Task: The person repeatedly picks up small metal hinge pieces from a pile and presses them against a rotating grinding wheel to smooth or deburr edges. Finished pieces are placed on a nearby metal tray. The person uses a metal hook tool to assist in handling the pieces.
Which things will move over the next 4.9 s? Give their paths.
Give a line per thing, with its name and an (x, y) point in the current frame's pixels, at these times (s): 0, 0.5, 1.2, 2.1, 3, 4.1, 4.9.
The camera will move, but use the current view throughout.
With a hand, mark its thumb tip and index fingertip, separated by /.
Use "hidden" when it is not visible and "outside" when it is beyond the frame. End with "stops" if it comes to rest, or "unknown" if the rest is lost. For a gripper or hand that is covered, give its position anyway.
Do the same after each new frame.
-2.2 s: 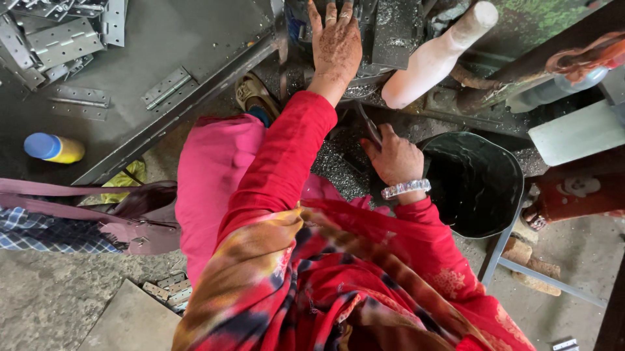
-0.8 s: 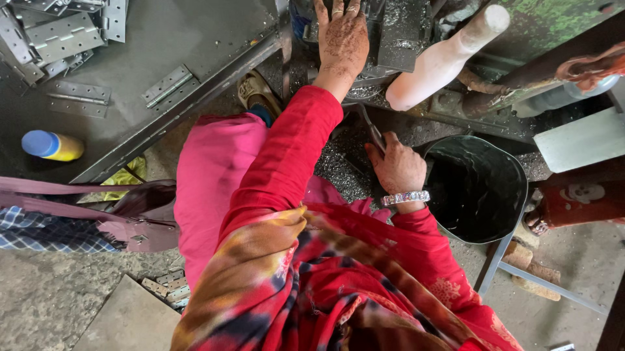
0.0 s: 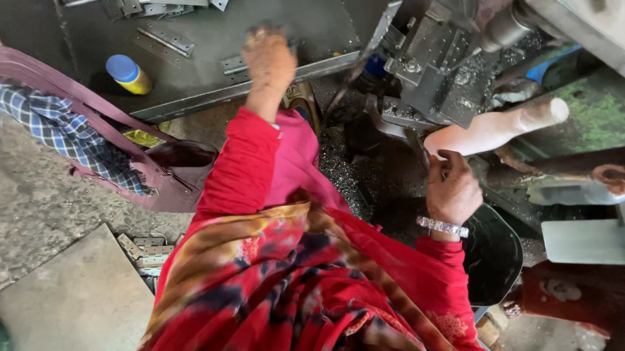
steel butt hinge: (242, 66) (242, 66) (270, 46) (275, 38) (272, 35) (250, 21) (259, 17)
left hand: (293, 49)/(287, 36) (280, 46)/(274, 28) (268, 48)/(254, 35) (278, 44)/(258, 22) (272, 37)/(262, 21) (252, 31)/(249, 18) (265, 17)/outside
right hand: (432, 161)/(443, 156) (444, 154)/(451, 154) (447, 156)/(453, 158) (446, 159)/(451, 160) (445, 162)/(451, 159) (443, 163)/(447, 164) (441, 165)/(446, 167)

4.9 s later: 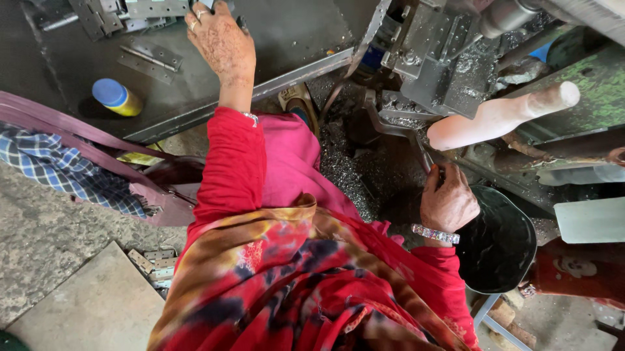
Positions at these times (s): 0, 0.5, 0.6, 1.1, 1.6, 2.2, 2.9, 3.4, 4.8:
bent metal lever handle: (421, 153) (421, 154) (421, 154) (420, 156) (419, 155) (422, 161) (429, 167) (410, 175) (413, 173)
steel butt hinge: (234, 27) (234, 38) (234, 33) (243, 31) (246, 31) (286, 40) (428, 92) (431, 78) hidden
left hand: (240, 29)/(217, 5) (242, 43)/(220, 22) (241, 39)/(221, 19) (239, 40)/(233, 19) (246, 36)/(236, 16) (275, 43)/(272, 19) (419, 118)/(417, 100) (424, 101)/(422, 84) (429, 84)/(431, 73)
right hand: (435, 167)/(441, 168) (436, 167)/(440, 170) (435, 167)/(440, 170) (433, 169)/(436, 170) (430, 169)/(436, 169) (428, 171)/(435, 173) (422, 181)/(440, 174) (404, 192)/(420, 189) (404, 189)/(421, 189)

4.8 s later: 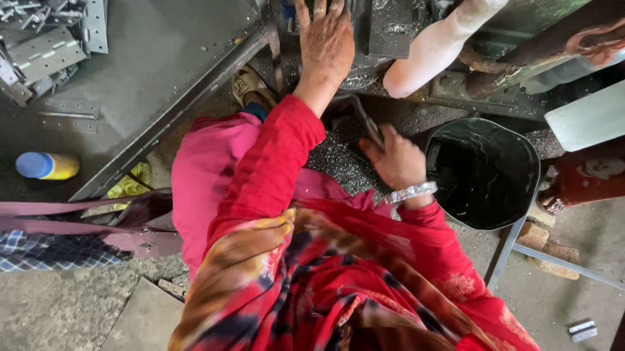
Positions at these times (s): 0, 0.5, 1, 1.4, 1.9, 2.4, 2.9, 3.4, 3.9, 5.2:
bent metal lever handle: (368, 123) (366, 121) (365, 124) (385, 91) (386, 94) (383, 94) (365, 106) (367, 126) (367, 129) (367, 122)
steel butt hinge: hidden hidden hidden (351, 15) outside (354, 22) (346, 6) (347, 14) (348, 9) hidden
left hand: (346, 22)/(345, 8) (346, 3)/outside (345, 4)/outside (348, 69)/(343, 42) (364, 19)/(364, 0) (351, 53)/(343, 38) (347, 25)/(338, 11) (350, 38)/(343, 23) (348, 32)/(341, 17) (346, 15)/outside
right hand: (364, 143)/(384, 136) (362, 139)/(381, 134) (361, 148)/(378, 145) (381, 103)/(393, 89) (377, 99)/(387, 94) (379, 100)/(391, 94) (371, 116)/(391, 102) (363, 143)/(383, 136) (361, 150)/(380, 143) (363, 143)/(380, 138)

